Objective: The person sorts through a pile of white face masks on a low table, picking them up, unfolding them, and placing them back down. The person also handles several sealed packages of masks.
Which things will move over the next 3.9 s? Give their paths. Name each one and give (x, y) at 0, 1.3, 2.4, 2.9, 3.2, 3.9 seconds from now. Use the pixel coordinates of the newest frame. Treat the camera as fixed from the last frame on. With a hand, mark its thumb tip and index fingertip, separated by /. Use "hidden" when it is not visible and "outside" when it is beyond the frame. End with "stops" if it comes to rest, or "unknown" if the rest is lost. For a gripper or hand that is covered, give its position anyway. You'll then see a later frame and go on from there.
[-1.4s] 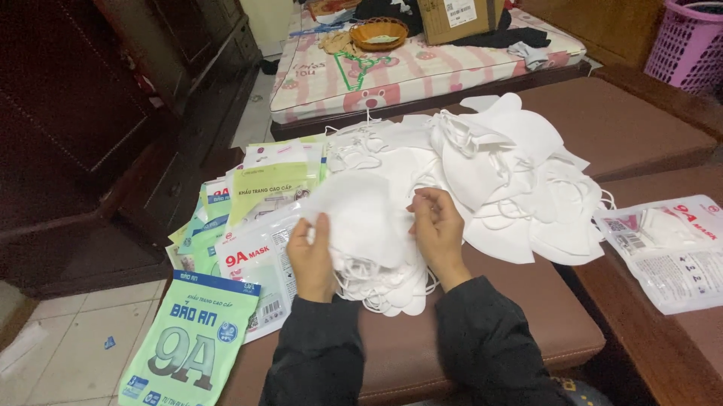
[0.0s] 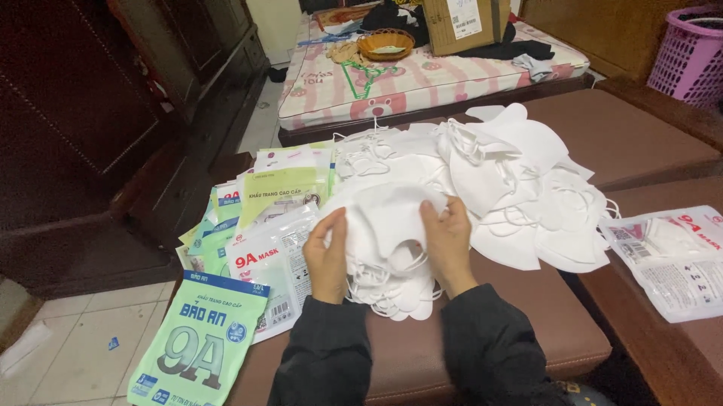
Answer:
stack of white face masks: (373, 235) (357, 228) (333, 220) (372, 235) (338, 224) (346, 224)
white face mask: hidden hidden (402, 221) (376, 226) hidden hidden
white face mask: hidden hidden hidden hidden (406, 227) (422, 213)
left hand: (343, 216)/(342, 209) (338, 224)/(305, 195) (298, 218)/(303, 224) (357, 219)/(347, 214) (315, 216)/(300, 210) (326, 232)/(335, 229)
right hand: (429, 203)/(432, 200) (446, 201)/(446, 201) (431, 209)/(436, 202) (411, 213)/(415, 210) (399, 228)/(414, 216) (460, 197)/(463, 195)

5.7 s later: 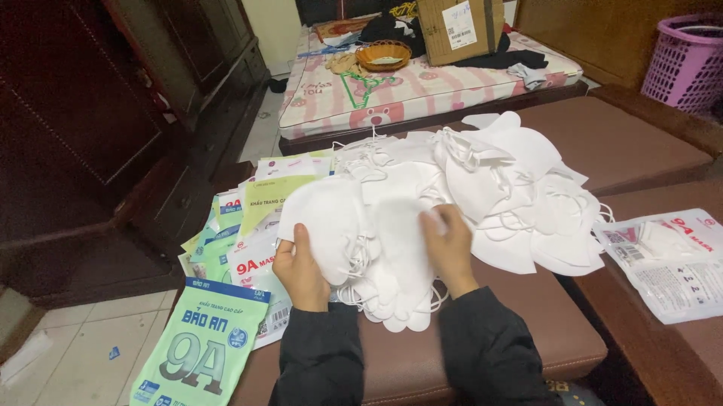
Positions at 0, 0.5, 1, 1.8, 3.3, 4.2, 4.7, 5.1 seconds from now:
stack of white face masks: (327, 226) (375, 241) (331, 226) (333, 226) (324, 227) (360, 237) (322, 228) (327, 228)
white face mask: (402, 239) (379, 240) hidden hidden hidden hidden hidden hidden
white face mask: hidden hidden hidden (396, 239) (391, 239) (365, 229) hidden hidden
left hand: (299, 220)/(302, 223) (358, 225)/(359, 226) (310, 219)/(307, 220) (311, 220)/(305, 218) (301, 220)/(293, 218) (344, 227)/(333, 221) (294, 226)/(288, 218) (301, 223)/(292, 216)
right hand: (426, 213)/(431, 211) (416, 213)/(420, 213) (397, 232)/(412, 216) (395, 262)/(402, 252) (397, 243)/(405, 236) (427, 209)/(425, 209) (398, 256)/(408, 238) (417, 228)/(421, 227)

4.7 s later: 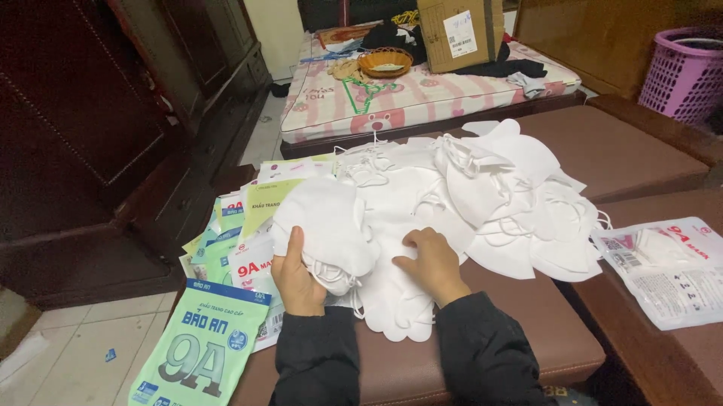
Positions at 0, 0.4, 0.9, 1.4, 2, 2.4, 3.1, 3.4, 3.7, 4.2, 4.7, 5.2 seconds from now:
stack of white face masks: (323, 231) (328, 231) (362, 245) (373, 248) (334, 239) (347, 243) (351, 245) (374, 246) (343, 239) (318, 231) stops
white face mask: (395, 250) (400, 246) (376, 239) hidden hidden hidden hidden hidden hidden hidden hidden hidden
white face mask: hidden hidden hidden hidden (391, 240) (417, 200) (447, 213) (375, 232) hidden hidden hidden hidden
white face mask: hidden hidden hidden hidden hidden hidden hidden hidden hidden hidden (377, 235) (416, 190)
left hand: (296, 229)/(290, 221) (303, 225)/(293, 219) (341, 230)/(330, 223) (364, 235)/(352, 228) (315, 237)/(261, 225) (325, 239)/(330, 224) (317, 226)/(333, 221) (349, 229)/(353, 225) (310, 225)/(313, 224) (286, 229)/(289, 226) (281, 229)/(288, 226) (287, 233)/(290, 230)
right hand: (398, 260)/(408, 242) (416, 233)/(421, 232) (417, 221)/(426, 214) (420, 218)/(423, 210) (399, 240)/(411, 216) (448, 210)/(448, 207) (454, 206)/(449, 211) (407, 223)/(407, 222) (411, 221)/(414, 219) (392, 241)/(398, 225) (374, 260)/(388, 226) (430, 211)/(432, 217)

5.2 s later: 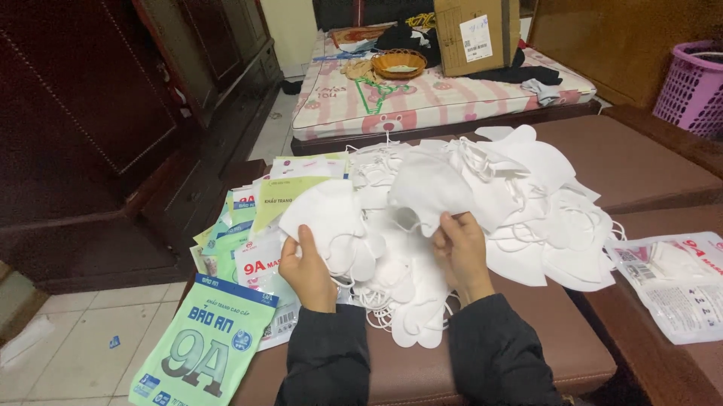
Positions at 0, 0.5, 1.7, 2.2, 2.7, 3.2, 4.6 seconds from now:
stack of white face masks: (330, 229) (370, 247) (367, 244) (328, 229) (332, 231) (354, 240) (369, 243)
white face mask: (430, 192) (374, 234) hidden hidden hidden hidden hidden
white face mask: hidden hidden hidden (399, 247) (413, 235) (462, 192) (395, 226)
left hand: (301, 228)/(303, 225) (355, 225)/(348, 224) (352, 227)/(342, 223) (306, 222)/(290, 220) (316, 221)/(294, 218) (340, 232)/(323, 221) (357, 226)/(354, 227)
right hand: (444, 214)/(445, 219) (409, 233)/(410, 246) (409, 231)/(412, 232) (390, 267)/(404, 243) (440, 236)/(442, 232) (478, 216)/(480, 215) (455, 224)/(457, 219)

